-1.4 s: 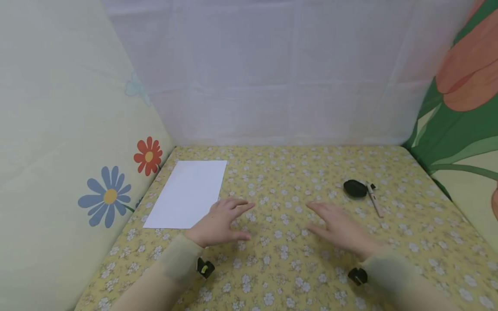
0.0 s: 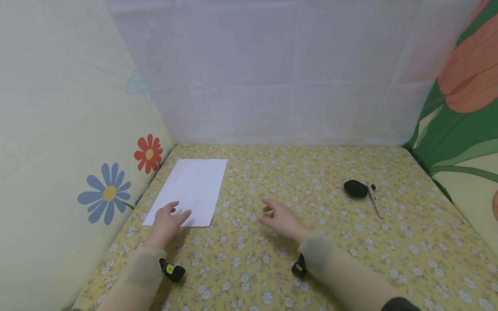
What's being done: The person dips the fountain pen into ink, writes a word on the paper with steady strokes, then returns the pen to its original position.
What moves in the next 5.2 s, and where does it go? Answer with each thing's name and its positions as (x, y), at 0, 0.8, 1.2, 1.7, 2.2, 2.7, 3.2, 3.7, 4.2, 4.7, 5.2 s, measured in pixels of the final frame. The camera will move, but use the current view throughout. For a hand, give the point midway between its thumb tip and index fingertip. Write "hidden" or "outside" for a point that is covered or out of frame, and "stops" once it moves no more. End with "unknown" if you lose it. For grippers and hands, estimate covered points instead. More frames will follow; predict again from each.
white sheet of paper: (191, 190) (191, 190) (190, 190) (194, 189) (201, 187) (222, 191) (237, 196) (259, 200) (265, 202) (268, 205) (280, 213)
left hand: (177, 206) (152, 209) (149, 210) (150, 211) (157, 206) (175, 204) (192, 200) (213, 193) (219, 194) (222, 195) (236, 191)
right hand: (251, 208) (233, 212) (225, 210) (218, 211) (220, 211) (224, 223) (238, 241) (244, 246) (275, 222) (304, 196) (315, 211)

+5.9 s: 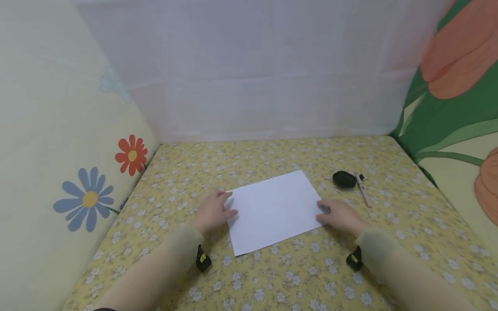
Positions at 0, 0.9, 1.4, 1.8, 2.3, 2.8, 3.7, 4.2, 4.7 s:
white sheet of paper: (273, 209) (274, 206) (276, 203) (280, 202) stops
left hand: (226, 202) (236, 235) unknown
right hand: (308, 209) (311, 207) (313, 210) (318, 217) (320, 220) (320, 217) (319, 216) (333, 196) (355, 180)

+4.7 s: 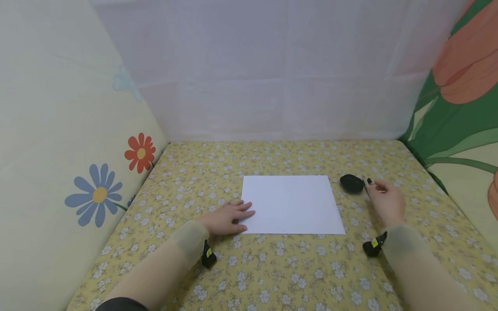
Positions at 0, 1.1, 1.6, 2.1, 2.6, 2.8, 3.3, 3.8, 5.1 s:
right hand: (363, 183) (364, 189) (362, 191) (364, 193) (362, 189) (358, 187) (355, 189) (353, 189) (356, 184)

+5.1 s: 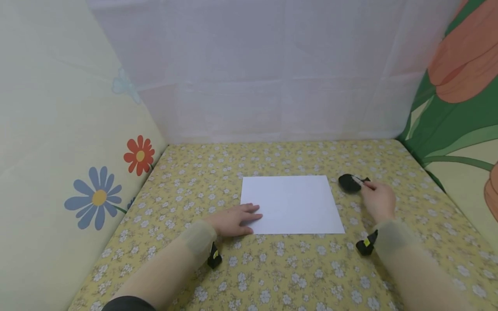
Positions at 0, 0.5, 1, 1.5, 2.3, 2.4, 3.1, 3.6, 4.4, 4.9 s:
pale pink fountain pen: (363, 185) (366, 185) (366, 185) (364, 184) (355, 183) (351, 182) (326, 182) (310, 183) (302, 187) (298, 189)
right hand: (355, 183) (357, 184) (361, 184) (355, 181) (340, 177) (336, 178) (317, 177) (297, 181) (284, 185) (281, 188)

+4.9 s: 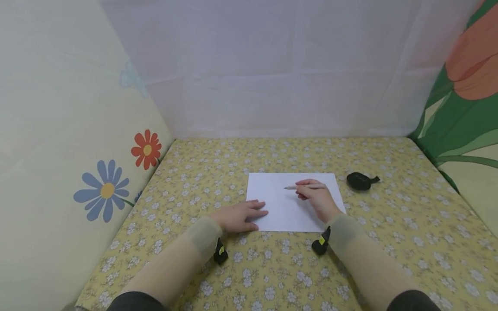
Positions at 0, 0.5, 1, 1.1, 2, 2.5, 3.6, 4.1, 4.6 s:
pale pink fountain pen: (305, 187) (304, 189) (302, 191) (302, 191) (301, 191) (303, 192) (313, 192) (318, 192) (320, 192)
right hand: (287, 185) (286, 189) (284, 191) (284, 191) (283, 192) (286, 193) (297, 193) (302, 192) (304, 192)

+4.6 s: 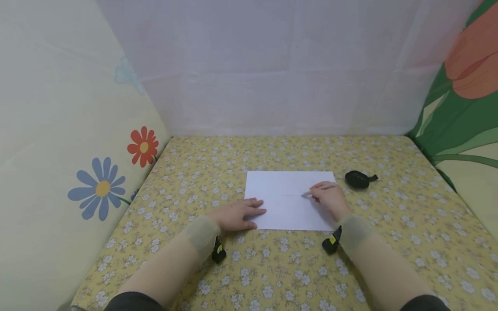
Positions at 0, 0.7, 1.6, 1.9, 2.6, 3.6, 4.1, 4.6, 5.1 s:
pale pink fountain pen: (318, 190) (318, 190) (307, 185) (307, 185) (306, 185) (307, 189) (305, 193) (303, 198) (301, 200)
right hand: (302, 190) (302, 189) (289, 186) (289, 185) (289, 185) (290, 191) (288, 197) (286, 201) (284, 206)

